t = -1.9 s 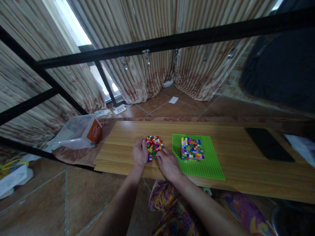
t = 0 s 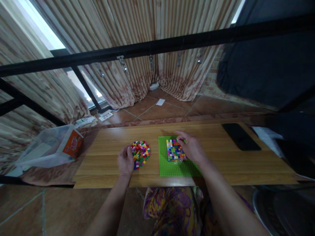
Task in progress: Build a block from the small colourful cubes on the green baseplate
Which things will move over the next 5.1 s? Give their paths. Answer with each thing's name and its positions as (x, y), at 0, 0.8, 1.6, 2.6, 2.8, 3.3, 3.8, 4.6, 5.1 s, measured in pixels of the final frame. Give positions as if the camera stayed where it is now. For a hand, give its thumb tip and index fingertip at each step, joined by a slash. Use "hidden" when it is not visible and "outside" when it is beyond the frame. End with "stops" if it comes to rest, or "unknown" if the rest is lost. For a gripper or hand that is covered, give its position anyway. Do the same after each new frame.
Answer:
small green cube: hidden hidden hidden hidden hidden (150, 163) (150, 163) (144, 180) (140, 172)
right hand: (180, 140)/(174, 132) (177, 140)/(176, 133) (170, 143)/(166, 140) (149, 166)/(145, 169) (150, 167)/(146, 170) (153, 164)/(149, 165) (151, 162)/(149, 165) (147, 168)/(143, 170) (140, 172)/(140, 178)

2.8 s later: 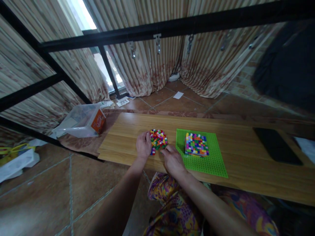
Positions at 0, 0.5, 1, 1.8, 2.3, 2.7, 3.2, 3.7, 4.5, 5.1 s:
small green cube: hidden (165, 151) (165, 151) (159, 164) (155, 156) (165, 145) (208, 132) (198, 133) (199, 134) hidden
left hand: (148, 133)/(152, 135) (148, 133)/(152, 134) (149, 134)/(151, 134) (149, 134)/(151, 134) (148, 134)/(150, 132) (147, 139)/(148, 135) (163, 155)/(155, 139) (160, 143)/(153, 133) (158, 139)/(156, 134) (148, 139)/(149, 135)
right hand: (165, 154)/(160, 156) (168, 152)/(163, 152) (167, 150)/(164, 153) (164, 154)/(159, 155) (155, 157)/(155, 162) (169, 149)/(163, 147) (212, 132)/(207, 132) (201, 133)/(197, 133) (200, 134)/(197, 134) (193, 138)/(187, 137)

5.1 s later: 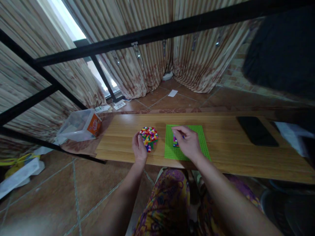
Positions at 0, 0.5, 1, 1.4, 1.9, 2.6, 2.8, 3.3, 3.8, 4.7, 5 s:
small dark green cube: hidden (153, 147) (153, 147) (190, 124) (187, 127) (188, 124) (188, 125) (188, 125) hidden hidden hidden
right hand: (174, 131)/(171, 131) (153, 150)/(152, 151) (154, 147)/(153, 150) (191, 126)/(188, 124) (190, 127)/(185, 128) (190, 126)/(185, 122) (190, 126)/(185, 124) (189, 123)/(185, 125) (187, 125)/(185, 129) (174, 133)/(171, 133) (155, 146)/(153, 147)

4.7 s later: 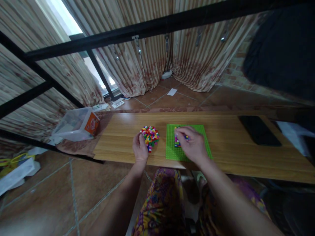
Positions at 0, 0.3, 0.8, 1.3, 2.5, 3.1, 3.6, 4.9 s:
small purple cube: hidden hidden (155, 138) (185, 122) (191, 127) (190, 127) hidden hidden
right hand: (178, 133)/(174, 133) (157, 146)/(154, 147) (156, 144)/(153, 142) (187, 123)/(184, 122) (192, 128)/(189, 127) (192, 128)/(189, 127) (160, 149)/(156, 150) (157, 148)/(155, 148)

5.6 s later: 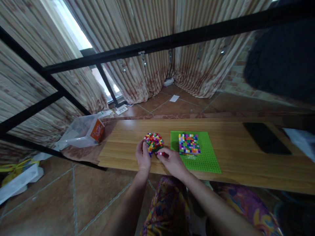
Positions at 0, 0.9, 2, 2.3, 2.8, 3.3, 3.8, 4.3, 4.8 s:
small blue cube: hidden hidden (166, 145) (187, 134) (198, 134) (195, 135) (196, 133) (195, 133) hidden
right hand: (158, 155)/(156, 155) (160, 149)/(158, 152) (167, 147)/(164, 144) (190, 134)/(188, 133) (201, 135)/(198, 134) (195, 136)/(194, 135) (196, 135)/(195, 132) (196, 135)/(194, 133) (204, 130)/(203, 129)

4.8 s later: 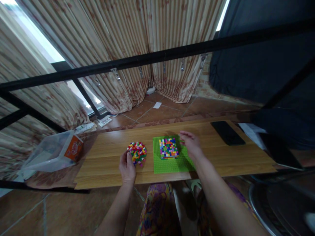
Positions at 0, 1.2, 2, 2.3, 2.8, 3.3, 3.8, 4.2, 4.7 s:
small dark cube: hidden (141, 158) (168, 141) (169, 141) (170, 140) hidden hidden hidden hidden
small colourful cube: hidden hidden hidden hidden hidden hidden (139, 164) (144, 155) (170, 138)
right hand: (179, 134)/(179, 133) (143, 159)/(139, 160) (170, 142)/(168, 142) (170, 141)/(169, 141) (169, 141)/(169, 138) (161, 148)/(157, 146) (142, 168)/(139, 169) (146, 157)/(144, 158) (172, 138)/(169, 138)

